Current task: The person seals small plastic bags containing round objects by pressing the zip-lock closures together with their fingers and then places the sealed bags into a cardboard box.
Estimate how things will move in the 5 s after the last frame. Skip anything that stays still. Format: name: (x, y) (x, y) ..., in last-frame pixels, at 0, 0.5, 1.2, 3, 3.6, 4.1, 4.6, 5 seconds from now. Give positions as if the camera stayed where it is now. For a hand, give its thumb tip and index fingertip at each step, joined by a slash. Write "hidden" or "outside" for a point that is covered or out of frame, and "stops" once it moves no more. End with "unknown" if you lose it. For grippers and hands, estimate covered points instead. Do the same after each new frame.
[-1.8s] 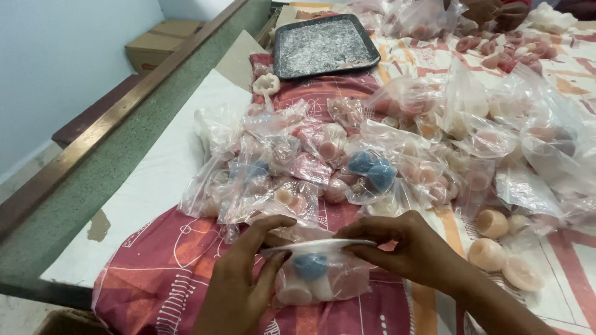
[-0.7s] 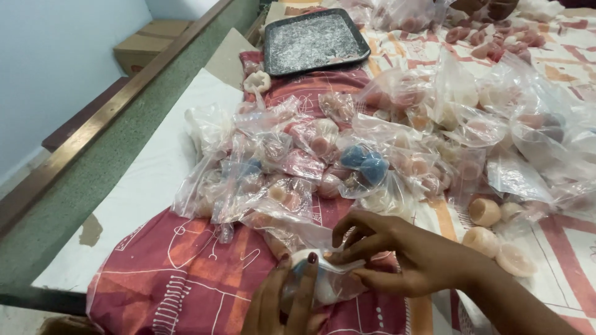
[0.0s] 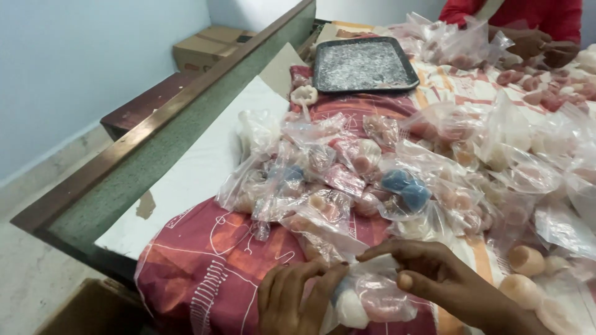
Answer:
zip bag with blue, white and pink round pieces: (368, 296) (302, 289) outside hidden hidden hidden hidden hidden
zip bag with pink round pieces: (370, 201) (370, 201) (370, 201) (370, 201) (391, 198) (409, 195) (429, 220) (425, 220)
right hand: (396, 284)/(370, 261) (321, 300)/(322, 236) outside (419, 290)/(412, 272) (487, 247)/(501, 186) (465, 210)/(463, 182) (456, 221)/(453, 222) (455, 219)/(451, 213)

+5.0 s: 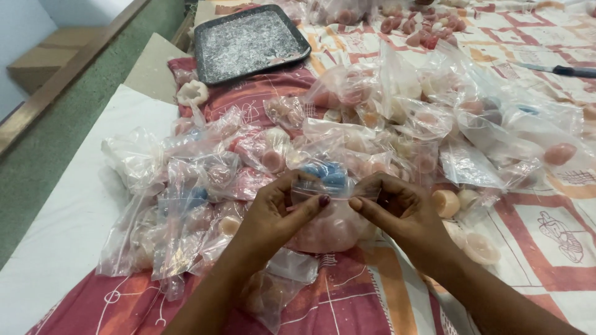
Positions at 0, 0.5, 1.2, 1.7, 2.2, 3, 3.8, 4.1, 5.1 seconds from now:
left hand: (318, 202)/(322, 189) (329, 213)/(328, 196) (324, 212)/(321, 203) (324, 208)/(320, 195) (310, 199)/(308, 190) (312, 201)/(313, 188) (312, 202)/(300, 199) (308, 193)/(296, 197) (328, 226)/(329, 172)
right hand: (356, 205)/(353, 199) (350, 216)/(347, 206) (351, 213)/(363, 213) (357, 208)/(364, 207) (359, 209)/(371, 212) (357, 207)/(361, 209) (362, 210)/(369, 208) (363, 215)/(375, 214) (352, 230)/(359, 224)

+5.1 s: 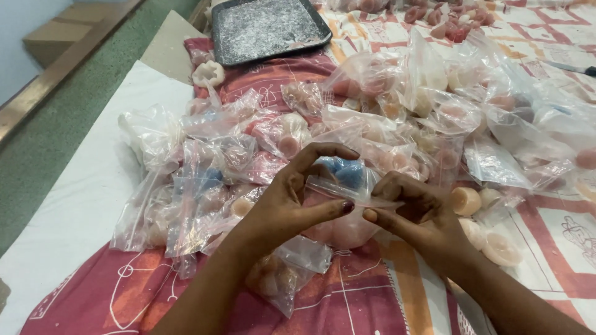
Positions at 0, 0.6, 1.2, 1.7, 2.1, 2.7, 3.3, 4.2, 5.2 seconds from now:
zip bag with pink round pieces: (345, 216) (345, 217) (356, 218) (345, 204) (366, 190) (355, 181) (371, 212) (367, 225) (382, 222)
left hand: (349, 212)/(352, 157) (333, 200)/(344, 162) (352, 210)/(362, 173) (338, 187)/(331, 155) (344, 172)/(335, 146) (337, 186)/(345, 145) (365, 199)/(365, 174) (367, 206)/(353, 203) (359, 200)/(366, 186)
right hand: (371, 218)/(378, 212) (371, 215)/(374, 207) (370, 214)/(370, 207) (369, 210)/(364, 199) (392, 189)/(388, 166) (421, 165)/(402, 157) (392, 199)/(384, 191) (381, 202)/(385, 187) (388, 203)/(394, 196)

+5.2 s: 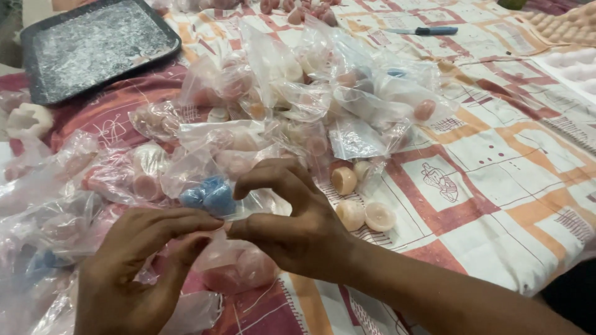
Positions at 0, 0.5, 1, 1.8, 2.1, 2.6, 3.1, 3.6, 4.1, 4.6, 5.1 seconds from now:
zip bag with pink round pieces: (235, 261) (229, 258) (223, 252) (221, 252) (216, 255) (208, 265) (215, 256) (220, 259) (215, 258) (214, 263) (200, 261)
pale peach round cup-shaped piece: (379, 217) (379, 217) (379, 217) (384, 217) (388, 222) (213, 241) (216, 237) (223, 246) (233, 248) (220, 250) (205, 251)
left hand: (207, 241)/(211, 223) (200, 231)/(210, 215) (193, 225)/(203, 205) (182, 244)/(211, 207) (176, 245)/(205, 208) (176, 244)/(203, 206) (174, 237)/(205, 208) (188, 242)/(218, 213) (179, 252)/(201, 196) (179, 251)/(204, 205) (159, 240)/(184, 198)
right hand: (235, 237)/(235, 229) (235, 246)/(238, 242) (230, 273)/(224, 264) (399, 214)/(377, 194) (387, 222)/(380, 205) (238, 269)/(221, 228) (246, 263)/(244, 242) (240, 266)/(212, 238) (256, 243)/(236, 251) (237, 272)/(219, 242) (253, 265)/(252, 229)

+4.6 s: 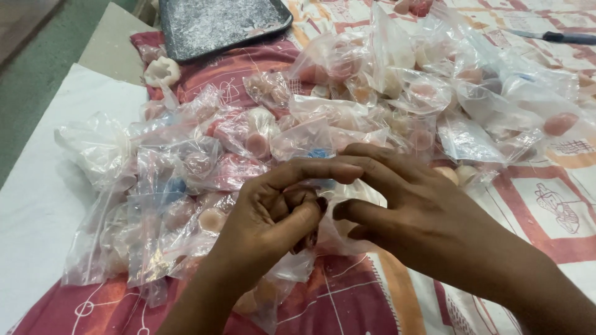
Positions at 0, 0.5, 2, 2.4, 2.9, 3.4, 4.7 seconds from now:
zip bag with pink round pieces: (340, 228) (332, 222) (331, 219) (334, 224) (331, 225) (332, 222) (334, 226)
left hand: (315, 209)/(348, 172) (298, 196)/(328, 162) (332, 207)/(327, 190) (331, 207)/(328, 191) (331, 208)/(325, 193) (331, 205)/(328, 191) (324, 206)/(321, 191)
right hand: (353, 243)/(341, 211) (372, 240)/(374, 206) (353, 209)/(349, 195) (353, 209)/(351, 196) (356, 209)/(358, 199) (355, 212)/(357, 199) (349, 211)/(348, 196)

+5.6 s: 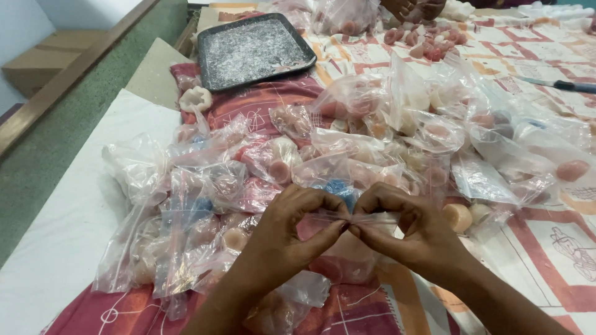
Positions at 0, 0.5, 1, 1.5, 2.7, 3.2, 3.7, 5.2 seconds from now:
zip bag with pink round pieces: (345, 248) (347, 250) (344, 245) (337, 242) (339, 242) (334, 241) (333, 243) (335, 259)
pale peach round cup-shaped piece: (352, 246) (356, 246) (355, 242) (348, 240) (348, 237) (343, 238) (341, 240) (344, 256)
left hand: (342, 228)/(339, 216) (334, 225)/(326, 213) (324, 222)/(329, 184) (320, 214)/(323, 180) (319, 216)/(309, 188) (328, 222)/(322, 191) (334, 222)/(330, 213) (312, 234)/(317, 215)
right hand: (357, 234)/(355, 222) (357, 233)/(357, 221) (364, 227)/(369, 221) (361, 229)/(360, 223) (359, 228)/(359, 218) (366, 230)/(376, 227) (358, 234)/(357, 223) (354, 288)/(336, 232)

